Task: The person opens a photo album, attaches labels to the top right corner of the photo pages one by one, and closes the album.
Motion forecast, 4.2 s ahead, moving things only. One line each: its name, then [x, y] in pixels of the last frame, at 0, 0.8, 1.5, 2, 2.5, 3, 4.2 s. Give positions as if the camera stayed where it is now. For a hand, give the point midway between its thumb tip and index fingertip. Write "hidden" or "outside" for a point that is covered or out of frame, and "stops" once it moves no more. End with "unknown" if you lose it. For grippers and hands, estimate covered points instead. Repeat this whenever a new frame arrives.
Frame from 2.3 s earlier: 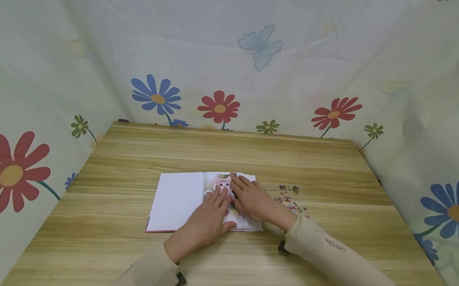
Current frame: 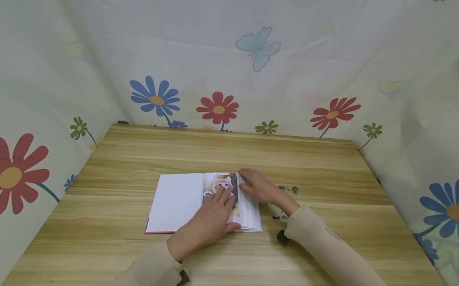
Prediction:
left hand: [232, 208] [235, 212] [231, 202] [215, 196] [194, 190] [182, 193] [168, 214]

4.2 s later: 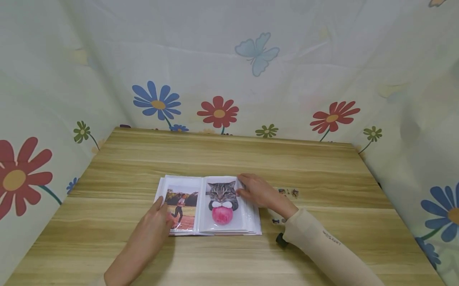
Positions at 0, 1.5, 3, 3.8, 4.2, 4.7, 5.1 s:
left hand: [168, 216] [178, 197] [242, 194] [268, 204] [271, 207] stops
right hand: [232, 181] [238, 176] [281, 184] [288, 189] stops

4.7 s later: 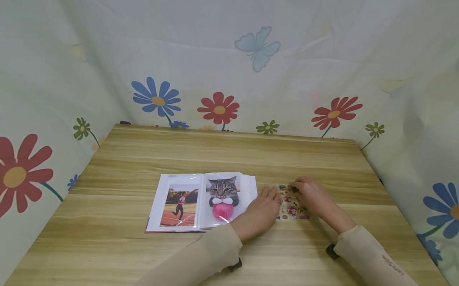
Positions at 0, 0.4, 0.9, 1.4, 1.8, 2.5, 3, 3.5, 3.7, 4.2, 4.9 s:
small yellow-brown cartoon sticker: [295, 189] [295, 190] [295, 190] [297, 190] [300, 188] [306, 186] [304, 186] [298, 180] [294, 179] [282, 174] [261, 172]
left hand: [271, 199] [273, 201] [274, 204] [275, 205] [274, 204] [274, 206] [276, 206] [263, 198] [254, 193] [230, 187] [198, 187]
right hand: [288, 187] [288, 187] [290, 189] [293, 188] [296, 188] [302, 184] [301, 182] [294, 178] [290, 176] [277, 171] [256, 170]

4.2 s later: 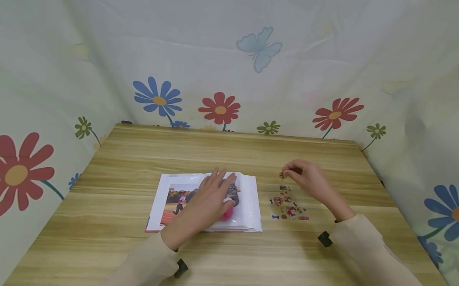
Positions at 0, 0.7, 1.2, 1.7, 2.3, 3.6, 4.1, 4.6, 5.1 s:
small yellow-brown cartoon sticker: [283, 175] [262, 173] [243, 175] [218, 175] [200, 176] [197, 180] stops
left hand: [231, 188] [198, 187] [183, 189] [175, 193] [173, 195] [174, 199] [174, 199] [176, 201] [177, 201]
right hand: [278, 172] [257, 170] [238, 171] [214, 172] [195, 171] [194, 173] [194, 176] [192, 189] [190, 186]

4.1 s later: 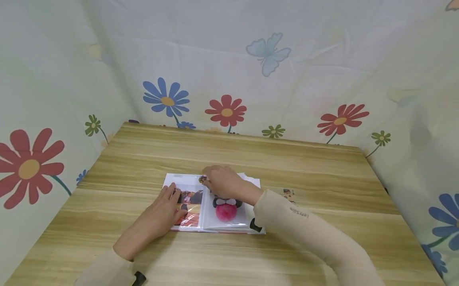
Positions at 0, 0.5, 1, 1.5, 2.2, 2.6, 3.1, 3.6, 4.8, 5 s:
right hand: [199, 176] [197, 190] [196, 186] [196, 183] [194, 193] [196, 188] [198, 184] [195, 190] stops

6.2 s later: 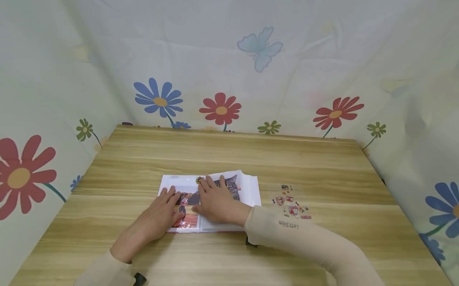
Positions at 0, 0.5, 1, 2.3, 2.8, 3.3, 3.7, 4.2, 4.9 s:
right hand: [192, 193] [192, 191] [193, 186] [197, 180] [212, 172] [229, 170] [245, 169] [263, 175] [274, 188]

